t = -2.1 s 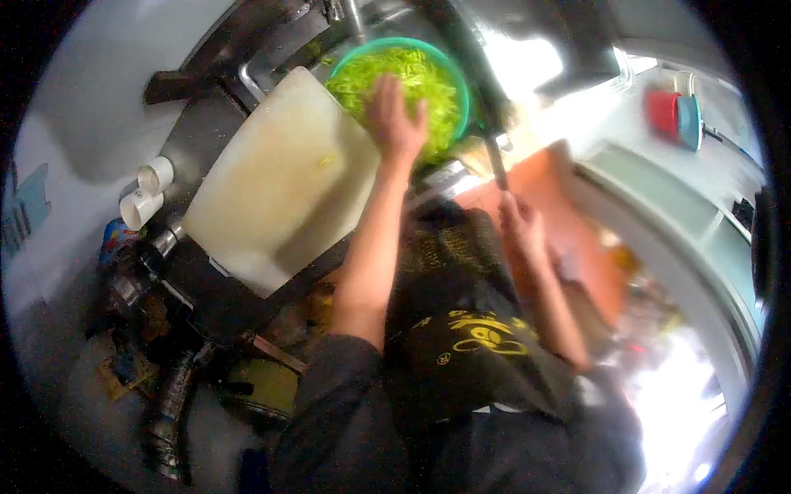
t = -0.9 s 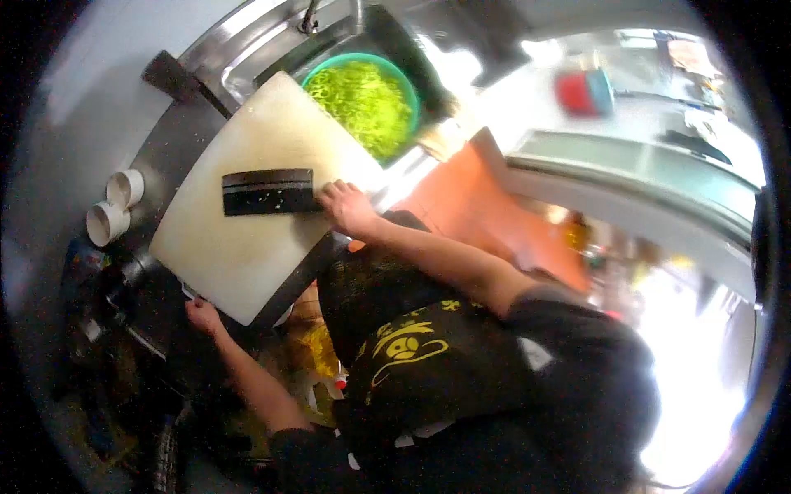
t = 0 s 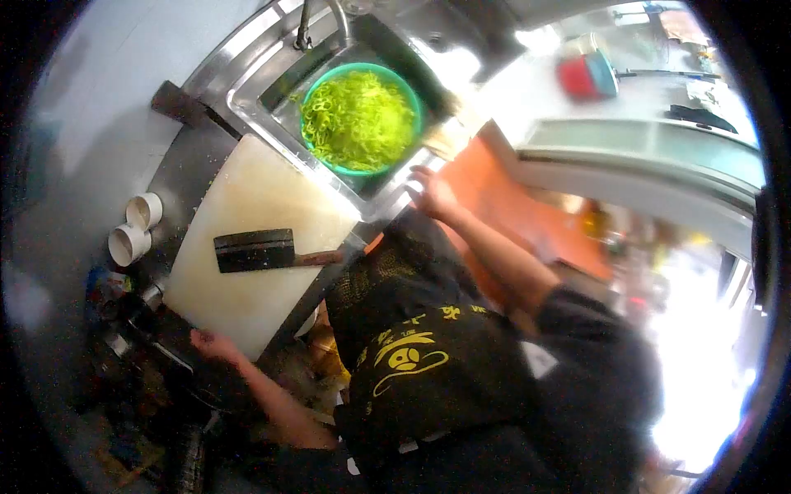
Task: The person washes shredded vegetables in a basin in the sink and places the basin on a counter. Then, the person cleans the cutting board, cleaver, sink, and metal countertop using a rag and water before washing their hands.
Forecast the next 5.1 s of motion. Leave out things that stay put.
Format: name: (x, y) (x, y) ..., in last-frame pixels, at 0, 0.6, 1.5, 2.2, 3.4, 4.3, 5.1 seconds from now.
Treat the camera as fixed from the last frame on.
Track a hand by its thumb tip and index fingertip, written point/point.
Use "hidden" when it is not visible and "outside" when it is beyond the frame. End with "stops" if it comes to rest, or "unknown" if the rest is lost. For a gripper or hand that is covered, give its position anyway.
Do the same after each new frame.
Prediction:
left hand: (205, 327)/(197, 327) (347, 124)/(317, 143) (348, 118)/(328, 127) (333, 120)/(316, 116) (360, 172)/(357, 178) (359, 170)/(354, 178) (383, 179)/(372, 173)
right hand: (410, 186)/(409, 178) (426, 109)/(424, 103) (336, 120)/(327, 115) (294, 107)/(295, 101) (319, 111)/(316, 113) (303, 106)/(299, 105) (296, 105)/(290, 104)

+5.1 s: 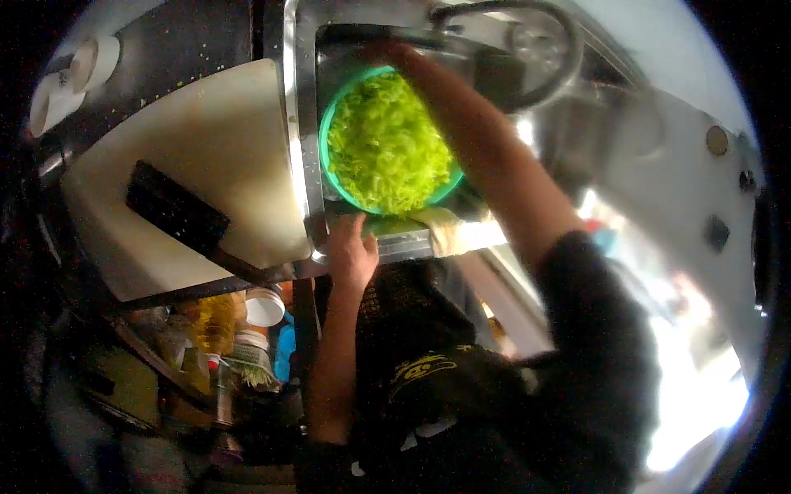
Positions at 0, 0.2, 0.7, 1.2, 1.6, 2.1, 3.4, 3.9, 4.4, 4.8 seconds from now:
green plastic basin of shredded vegetables: (391, 141) (391, 141) (391, 141) (391, 141) (396, 139) (398, 141) (437, 162) (443, 171) stops
left hand: (366, 233)/(359, 215) (371, 243)/(374, 234) (369, 239)/(369, 233) (356, 229)/(352, 229) (351, 194)/(334, 178) (366, 198)/(345, 181) (365, 190)/(368, 162) (331, 163)/(335, 151) (328, 138)/(328, 134) (288, 125)/(293, 110)
right hand: (350, 56)/(345, 47) (349, 57)/(343, 47) (345, 55)/(339, 45) (461, 149)/(456, 135) (471, 146)/(480, 127) (460, 135)/(465, 114) (498, 199)/(499, 186) (503, 208)/(510, 193) (497, 248)/(499, 240) (476, 261)/(476, 256)

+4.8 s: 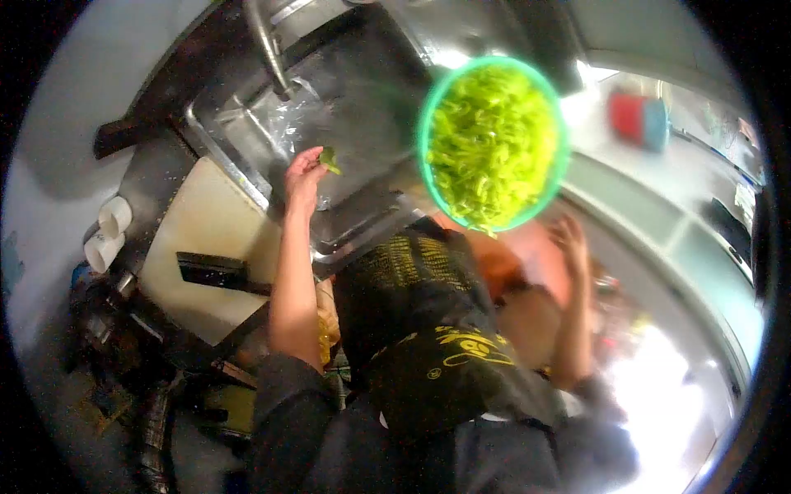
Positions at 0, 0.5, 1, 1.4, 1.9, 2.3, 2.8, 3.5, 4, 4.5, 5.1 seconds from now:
small green vegetable scrap: (329, 159) (429, 161) (312, 141) (290, 170) stops
left hand: (324, 165)/(322, 149) (469, 208)/(475, 171) (315, 171)/(319, 156) (320, 200)/(312, 184) (441, 221)/(438, 204) (459, 234)/(426, 196) (543, 209)/(551, 164) (557, 152)/(551, 102) (547, 144)/(548, 106) (508, 164)/(488, 128) (502, 146)/(483, 114)
right hand: (563, 223)/(562, 215) (551, 242)/(550, 230) (507, 259)/(506, 248) (492, 254)/(492, 243) (491, 235)/(493, 223) (531, 235)/(536, 225) (577, 163)/(567, 145) (572, 159)/(569, 143) (568, 153)/(578, 133) (560, 148)/(559, 117) (547, 120)/(537, 93)

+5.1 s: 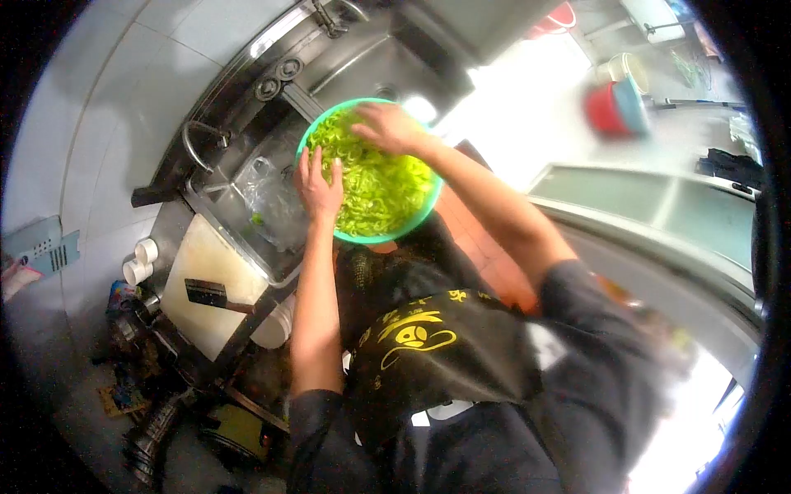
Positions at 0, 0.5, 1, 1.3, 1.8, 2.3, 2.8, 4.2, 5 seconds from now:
green plastic basin of shredded vegetables: (370, 170) (369, 171) (369, 170) (371, 171) (367, 171) (364, 172) (365, 168) (453, 228) (447, 231)
left hand: (338, 164)/(315, 146) (300, 164)/(292, 150) (304, 205)/(299, 195) (328, 226)/(308, 212) (323, 239)/(317, 230) (323, 226)/(319, 209) (313, 218)/(312, 194) (395, 198)/(422, 181) (392, 193)/(420, 180)
right hand: (358, 128)/(358, 111) (413, 126)/(415, 113) (448, 176)/(439, 173) (439, 188)/(435, 178) (426, 198)/(417, 194) (434, 163)/(421, 159) (448, 140)/(447, 139) (499, 278)/(486, 272) (478, 286)/(470, 275)

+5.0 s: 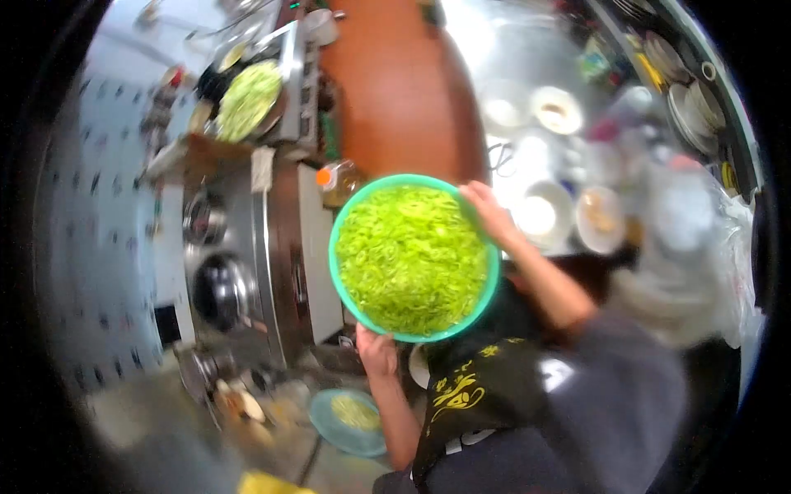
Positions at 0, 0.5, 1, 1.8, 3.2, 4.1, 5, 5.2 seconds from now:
green plastic basin of shredded vegetables: (414, 257) (427, 270) (429, 288) (440, 292) stops
left hand: (389, 334)/(371, 306) (357, 320)/(359, 286) (364, 311)/(372, 279) (327, 277)/(330, 282) unknown
right hand: (461, 189)/(462, 203) (516, 233)/(513, 246) (524, 283)/(522, 287) (448, 461)/(466, 452) outside unknown

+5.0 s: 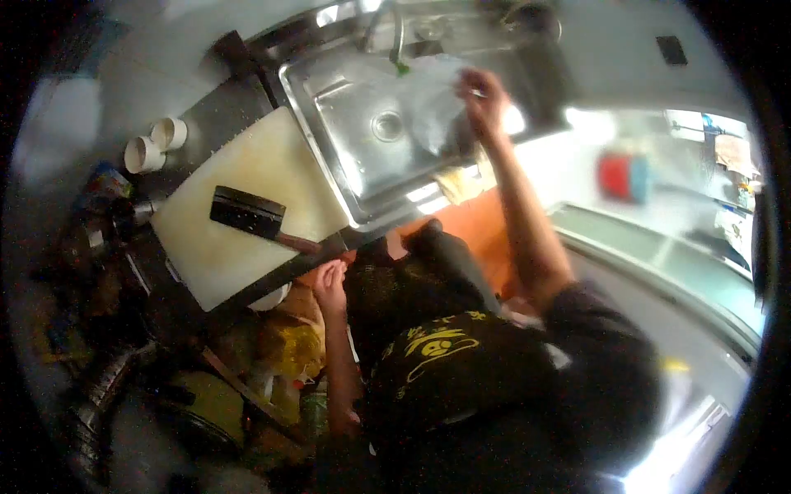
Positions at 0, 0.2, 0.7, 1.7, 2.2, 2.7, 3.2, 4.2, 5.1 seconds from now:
clear plastic bag: (430, 93) (389, 87) (427, 203) (449, 230) (576, 314) (622, 372) (646, 360) (630, 407) (601, 447)
small green vegetable scrap: (402, 68) (397, 82) (386, 113) hidden hidden hidden hidden hidden hidden
left hand: (335, 267)/(337, 265) (349, 231)/(352, 228) (368, 195)/(364, 170) (448, 207)/(431, 189) (556, 282)/(560, 252) (615, 354)/(611, 351) (643, 346)/(641, 345) (627, 399)/(627, 402) (619, 406)/(619, 404)
right hand: (461, 83)/(461, 75) (450, 110)/(448, 101) (405, 262)/(403, 253) (460, 263)/(460, 249) (572, 312)/(567, 282) (605, 359)/(610, 359) (627, 368)/(624, 363) (626, 396)/(625, 395) (597, 441)/(594, 443)

